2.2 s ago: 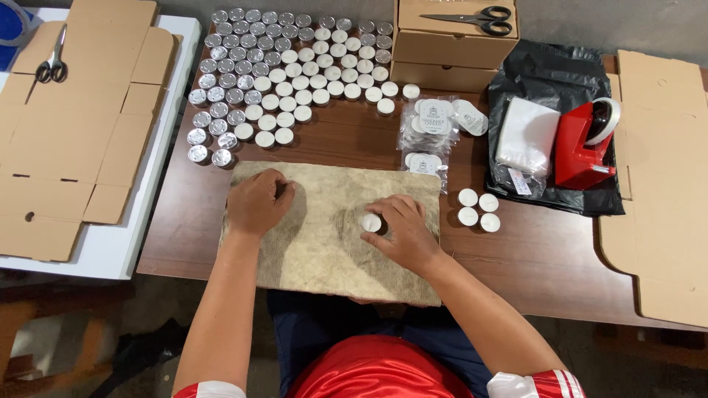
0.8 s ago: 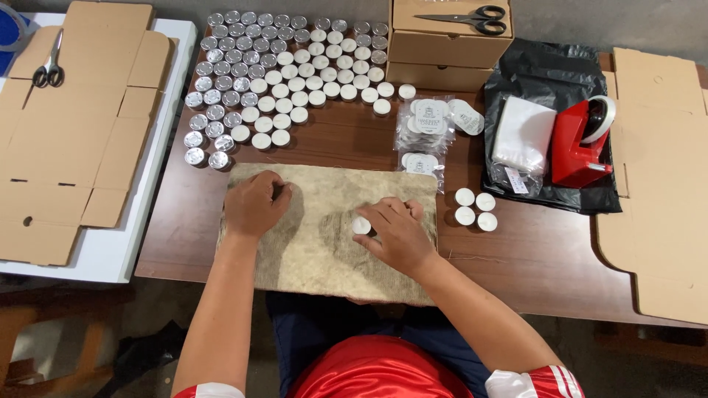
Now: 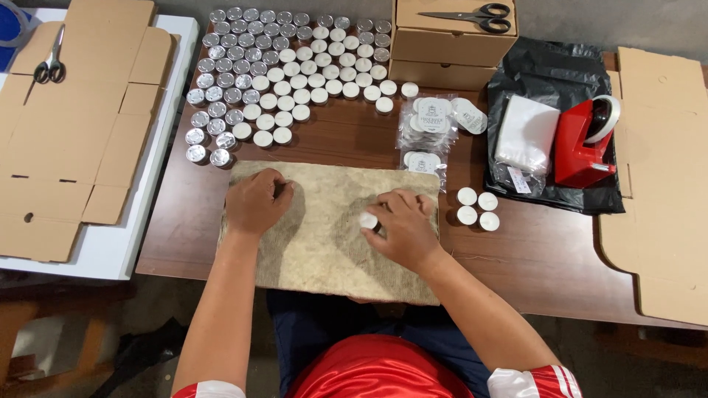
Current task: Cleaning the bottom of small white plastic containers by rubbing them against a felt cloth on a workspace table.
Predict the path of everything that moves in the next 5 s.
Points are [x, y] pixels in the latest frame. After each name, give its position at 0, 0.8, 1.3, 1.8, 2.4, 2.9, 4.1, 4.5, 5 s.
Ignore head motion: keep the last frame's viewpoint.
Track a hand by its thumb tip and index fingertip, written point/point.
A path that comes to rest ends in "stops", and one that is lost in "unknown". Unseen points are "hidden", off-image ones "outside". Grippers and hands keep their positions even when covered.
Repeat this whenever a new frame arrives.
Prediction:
white tealight candle: [367, 220] [377, 216] [381, 215] [365, 231] [364, 250] [376, 217] [363, 242] [369, 226] [366, 232]
left hand: [288, 185]/[280, 185] [302, 195]/[281, 185] [304, 195]/[282, 185] [302, 195]/[282, 185] [304, 196]/[281, 185] [304, 196]/[282, 185] [300, 192]/[281, 184] stops
right hand: [362, 233]/[364, 216] [371, 228]/[374, 207] [375, 226]/[379, 207] [364, 243]/[364, 223] [364, 260]/[361, 239] [375, 223]/[375, 207] [359, 252]/[359, 233] [368, 220]/[365, 218] [360, 241]/[365, 224]

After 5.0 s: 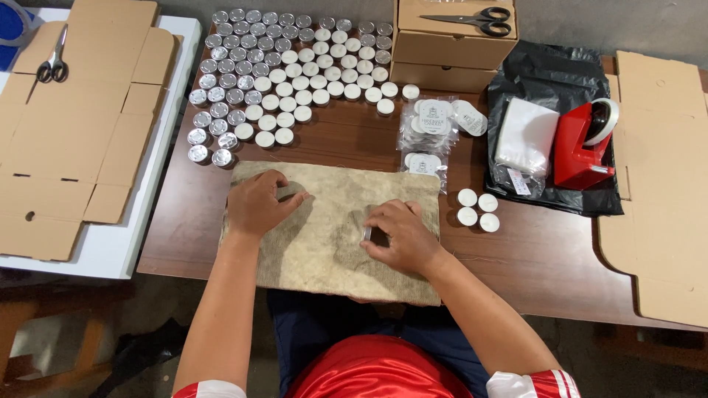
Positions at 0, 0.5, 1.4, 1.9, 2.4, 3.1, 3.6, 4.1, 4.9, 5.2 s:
white tealight candle: [367, 233] [370, 225] [372, 222] [373, 222] [371, 225] [373, 220] [370, 221] [372, 220] [394, 226] [518, 216]
right hand: [362, 242]/[367, 225] [362, 234]/[371, 215] [366, 234]/[374, 214] [366, 226]/[373, 214] [365, 233]/[374, 220] [368, 226]/[376, 213] [363, 230]/[372, 213] [369, 223]/[372, 207] [391, 243]/[390, 220] [506, 226]/[519, 203]

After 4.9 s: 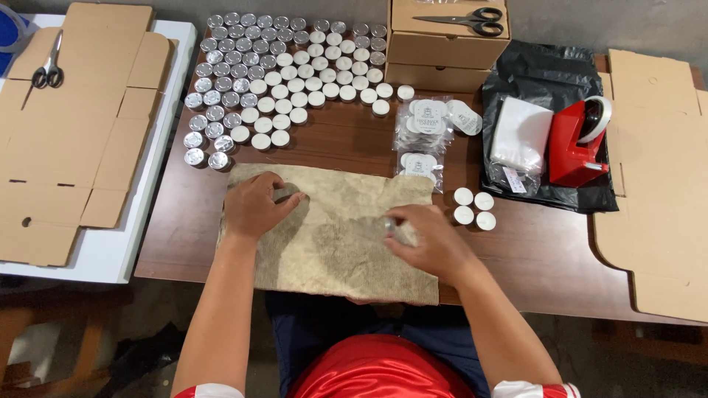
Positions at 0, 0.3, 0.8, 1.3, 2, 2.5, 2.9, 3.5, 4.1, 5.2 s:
white tealight candle: [391, 226] [513, 213] [505, 207] stops
white tealight candle: [299, 115] [299, 115] [299, 115] [299, 115] hidden hidden hidden hidden hidden [364, 241]
white tealight candle: [299, 99] [299, 99] [299, 99] [299, 99] [298, 101] [309, 114] [317, 125] [330, 142] [326, 206] [328, 214]
white tealight candle: [316, 98] [316, 98] [316, 98] [316, 98] [315, 98] [329, 104] [336, 119] [342, 132] [339, 188] [343, 195]
left hand: [298, 196]/[279, 188] [299, 198]/[280, 189] [299, 196]/[280, 188] [298, 197]/[279, 188] [294, 196]/[279, 188] [294, 194]/[279, 189] [295, 194]/[279, 188] [296, 194]/[279, 189] [295, 195]/[280, 188] [331, 260]/[310, 181]
right hand: [387, 243]/[387, 220] [502, 224]/[514, 201] [504, 221]/[523, 202] [424, 209]/[427, 186] [308, 135]/[280, 120] [313, 145]/[309, 127] [328, 151]/[323, 136] [323, 152]/[329, 135] [316, 224]/[322, 195] [361, 251]/[356, 233]

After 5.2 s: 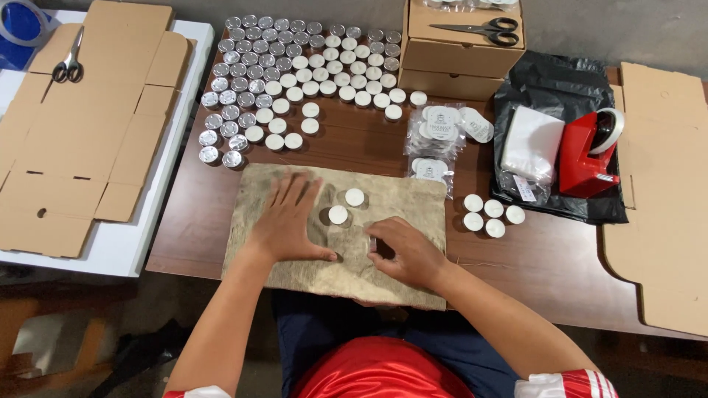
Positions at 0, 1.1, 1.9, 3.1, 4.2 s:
white tealight candle: [373, 244] [378, 243] [381, 242] [378, 240] [384, 234]
left hand: [340, 262]/[322, 183] [370, 289]/[312, 216] stops
right hand: [370, 254]/[366, 237] [370, 255]/[368, 242] [378, 251]/[371, 238] [377, 257]/[369, 237] [382, 241]/[382, 225]

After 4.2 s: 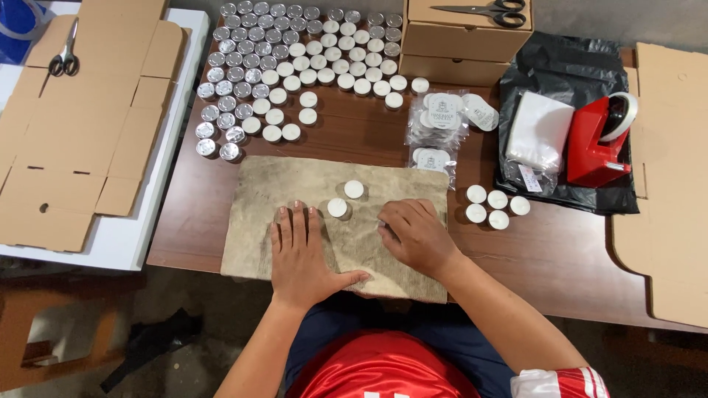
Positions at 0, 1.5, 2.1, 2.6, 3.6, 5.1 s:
white tealight candle: [382, 224] [375, 237] [381, 230] [375, 243] [381, 224] [366, 241]
right hand: [380, 231]/[381, 215] [369, 251]/[364, 224] [381, 243]/[373, 221] [368, 253]/[366, 235] [383, 237]/[369, 212] [363, 249]/[360, 231]

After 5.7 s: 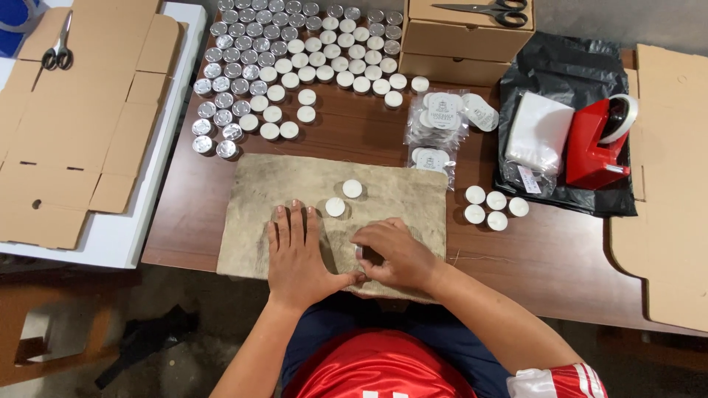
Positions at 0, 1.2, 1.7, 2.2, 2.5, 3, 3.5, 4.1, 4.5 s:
white tealight candle: [361, 253] [378, 228] [375, 231] [371, 241] [373, 242] [382, 223] [376, 249] [379, 230] [376, 237]
right hand: [361, 258]/[350, 240] [376, 238]/[373, 224] [372, 242]/[371, 223] [371, 252]/[367, 236] [369, 249]/[368, 235] [375, 241]/[376, 224] [373, 259]/[371, 241] [375, 246]/[374, 222] [377, 248]/[374, 227]

